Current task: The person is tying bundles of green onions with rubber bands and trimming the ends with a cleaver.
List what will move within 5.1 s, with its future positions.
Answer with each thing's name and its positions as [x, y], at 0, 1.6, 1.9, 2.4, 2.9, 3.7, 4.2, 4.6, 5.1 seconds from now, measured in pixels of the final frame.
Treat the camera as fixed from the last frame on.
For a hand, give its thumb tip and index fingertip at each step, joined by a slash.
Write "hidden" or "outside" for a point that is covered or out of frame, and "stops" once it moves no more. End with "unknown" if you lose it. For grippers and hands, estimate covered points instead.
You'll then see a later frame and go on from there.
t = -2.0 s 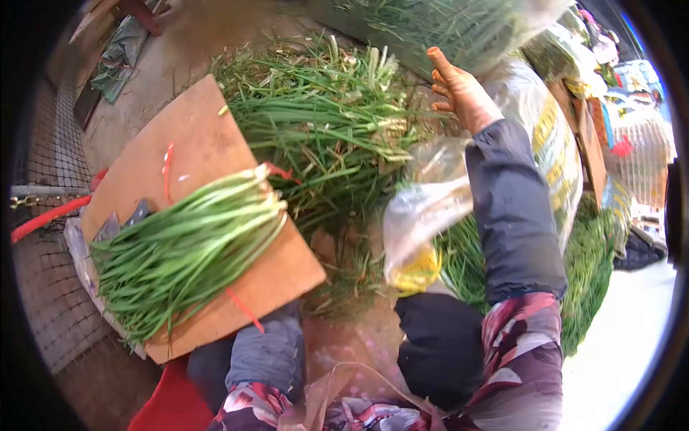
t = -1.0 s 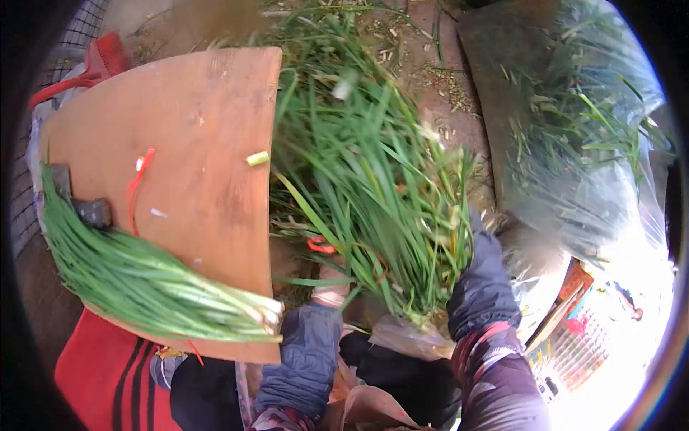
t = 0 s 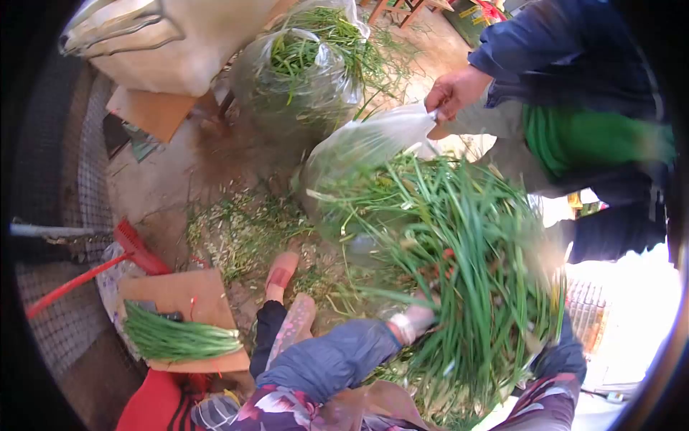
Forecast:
large heap of green onion leaves: [468, 269] [407, 210] [399, 223] [351, 202] hidden hidden hidden hidden hidden
clump of green onion scraps: [253, 232] [253, 232] [253, 232] [253, 232] [253, 232] [287, 264] [290, 274] [287, 274] [301, 260]
large clear plastic bag: [388, 162] [381, 167] [370, 176] [412, 224] stops
left hand: [454, 280]/[460, 271] [340, 239]/[342, 238] [333, 254]/[335, 252] [237, 258]/[232, 251] [187, 232]/[186, 221] [223, 264]/[208, 265] [271, 265]/[260, 253] [255, 257]/[242, 251] [289, 277]/[287, 273]
right hand: [498, 244]/[504, 215] [431, 204]/[432, 200] [381, 228]/[382, 221] [324, 287]/[315, 269] [257, 189]/[266, 180] [346, 269]/[350, 266] [326, 278]/[333, 274] [349, 287]/[343, 289] [301, 279]/[298, 276]

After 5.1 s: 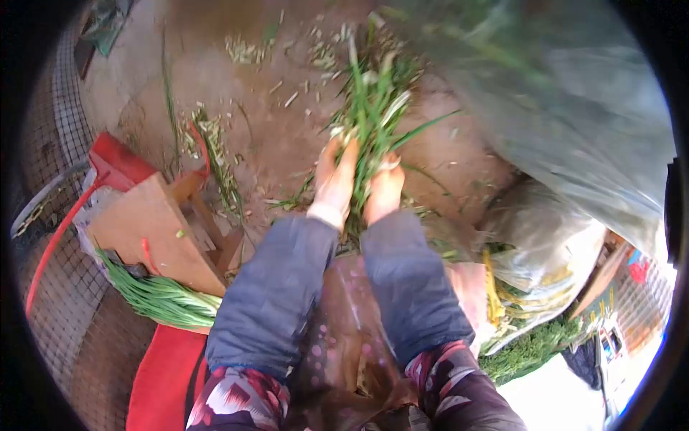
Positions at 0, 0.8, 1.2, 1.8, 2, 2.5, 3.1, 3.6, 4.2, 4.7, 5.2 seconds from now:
small handful of green onion scraps: hidden hidden [303, 313] [320, 269] [308, 202] [348, 155] [338, 206] [296, 226] hidden hidden hidden

